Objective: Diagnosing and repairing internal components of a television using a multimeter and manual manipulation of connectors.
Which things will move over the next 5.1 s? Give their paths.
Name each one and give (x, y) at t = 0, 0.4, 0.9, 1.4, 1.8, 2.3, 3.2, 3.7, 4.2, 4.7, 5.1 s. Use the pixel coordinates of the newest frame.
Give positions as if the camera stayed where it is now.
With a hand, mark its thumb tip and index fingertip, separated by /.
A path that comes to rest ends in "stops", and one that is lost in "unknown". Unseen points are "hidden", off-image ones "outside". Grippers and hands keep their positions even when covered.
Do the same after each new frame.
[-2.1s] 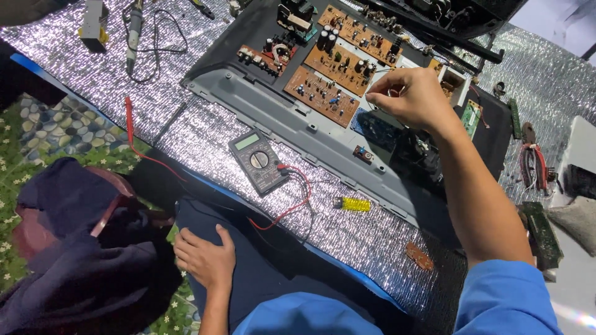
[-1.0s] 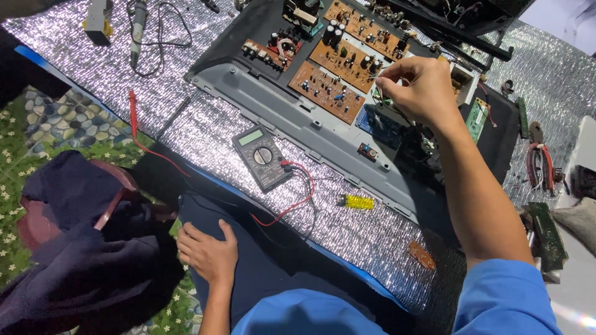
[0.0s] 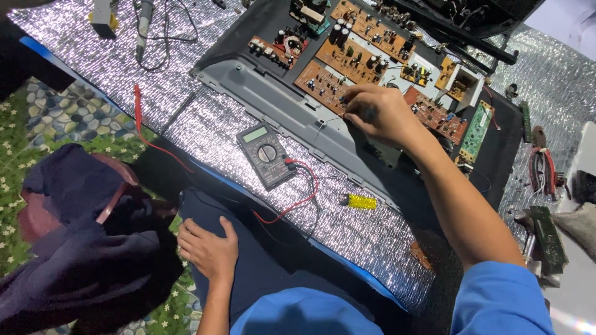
thin white wire: (340, 116) (342, 118) (344, 117) (386, 90) (387, 90) (386, 90) (377, 92) (382, 95) (375, 97) (379, 104) (381, 104)
left hand: (220, 219)/(191, 221) (220, 219)/(190, 222) (221, 219)/(191, 220) (221, 219)/(191, 221) (221, 219)/(190, 221) (220, 219)/(189, 221) (220, 219)/(190, 221) (220, 219)/(190, 221) (219, 219)/(190, 221) (211, 223)/(191, 219) (253, 190)/(230, 167)
right hand: (347, 115)/(346, 113) (352, 115)/(348, 113) (352, 118)/(350, 114) (390, 81)/(391, 83) (394, 81)/(394, 83) (390, 79)/(391, 81) (379, 85)/(381, 89) (387, 86)/(388, 90) (385, 96)/(387, 103) (386, 102)/(389, 108) (379, 110)/(382, 109)

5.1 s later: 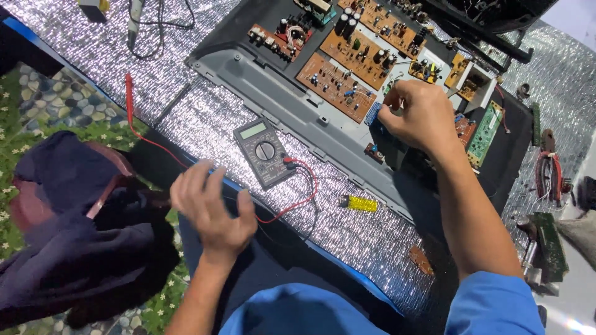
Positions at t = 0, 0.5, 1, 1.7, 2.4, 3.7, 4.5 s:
thin white wire: (386, 102) (368, 95) (375, 90) (380, 100) (377, 99) (367, 98) (363, 99)
left hand: (248, 191)/(223, 167) (296, 126)/(279, 93) (302, 141)/(293, 104) (350, 127)/(332, 85) (350, 135)/(331, 90) stops
right hand: (383, 109)/(387, 107) (369, 101)/(370, 90) (378, 90)/(378, 88) (384, 106)/(382, 103) (384, 112)/(379, 109) (372, 102)/(373, 101) (365, 100)/(369, 100)

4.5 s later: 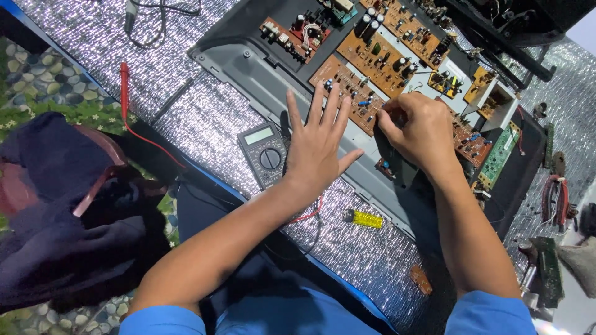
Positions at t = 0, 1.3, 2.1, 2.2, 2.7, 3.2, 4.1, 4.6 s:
thin white wire: (380, 109) (375, 108) (375, 110) (375, 111) (402, 113) (407, 131) (411, 128) (412, 110)
left hand: (364, 151)/(348, 99) (364, 151)/(348, 99) (364, 150)/(349, 100) (364, 149)/(349, 99) (383, 182)/(375, 117) (268, 296)/(270, 289) (213, 233)/(175, 221) (214, 230)/(174, 220)
right hand: (383, 111)/(386, 110) (378, 109)/(382, 113) (380, 112)/(380, 109) (380, 112)/(380, 109) (400, 126)/(404, 113) (402, 150)/(405, 160) (402, 140)/(402, 141) (415, 120)/(416, 110)

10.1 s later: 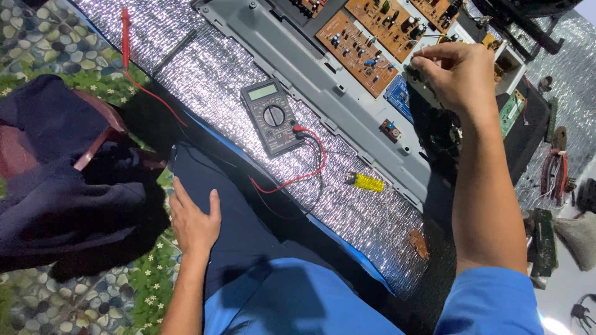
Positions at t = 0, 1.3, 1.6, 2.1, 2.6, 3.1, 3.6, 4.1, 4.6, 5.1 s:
left hand: (213, 192)/(174, 179) (213, 192)/(174, 179) (213, 192)/(174, 179) (213, 192)/(175, 178) (212, 197)/(182, 181) (377, 178)/(367, 144) (394, 123)/(412, 107) (427, 146)/(406, 115) (430, 147)/(404, 116) (431, 146)/(402, 119)

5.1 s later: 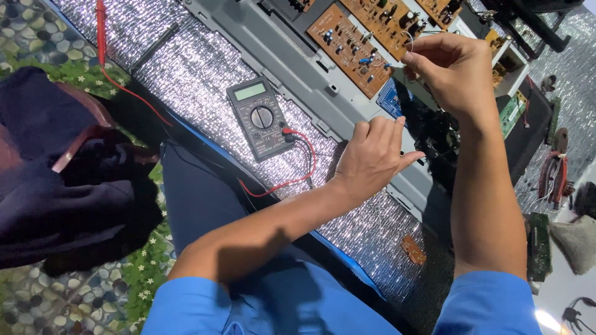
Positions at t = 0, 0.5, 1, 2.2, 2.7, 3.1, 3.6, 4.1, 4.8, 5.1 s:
left hand: (425, 152)/(396, 123) (424, 157)/(395, 122) (425, 156)/(392, 125) (425, 155)/(394, 122) (423, 148)/(383, 139) (423, 152)/(388, 128) (424, 155)/(389, 127) (426, 154)/(387, 131) (425, 155)/(389, 127) (424, 157)/(395, 118)
right hand: (405, 53)/(407, 53) (402, 57)/(405, 55) (399, 58)/(404, 59) (399, 59)/(405, 58) (398, 67)/(404, 63) (397, 73)/(408, 66) (390, 73)/(404, 72) (392, 74)/(405, 64) stops

